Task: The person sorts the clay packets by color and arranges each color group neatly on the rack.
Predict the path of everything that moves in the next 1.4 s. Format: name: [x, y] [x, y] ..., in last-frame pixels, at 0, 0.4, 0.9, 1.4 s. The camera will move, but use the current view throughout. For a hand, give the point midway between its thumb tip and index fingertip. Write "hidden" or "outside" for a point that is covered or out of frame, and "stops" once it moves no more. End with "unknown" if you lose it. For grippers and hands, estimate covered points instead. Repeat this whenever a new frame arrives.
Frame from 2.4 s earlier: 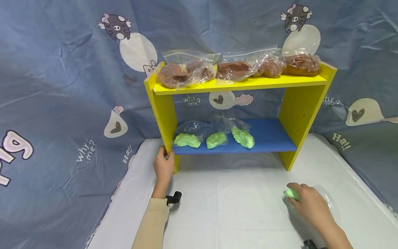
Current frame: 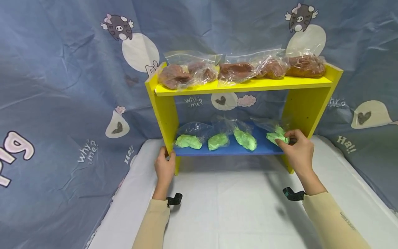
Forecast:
right hand: [276, 138] [268, 137] stops

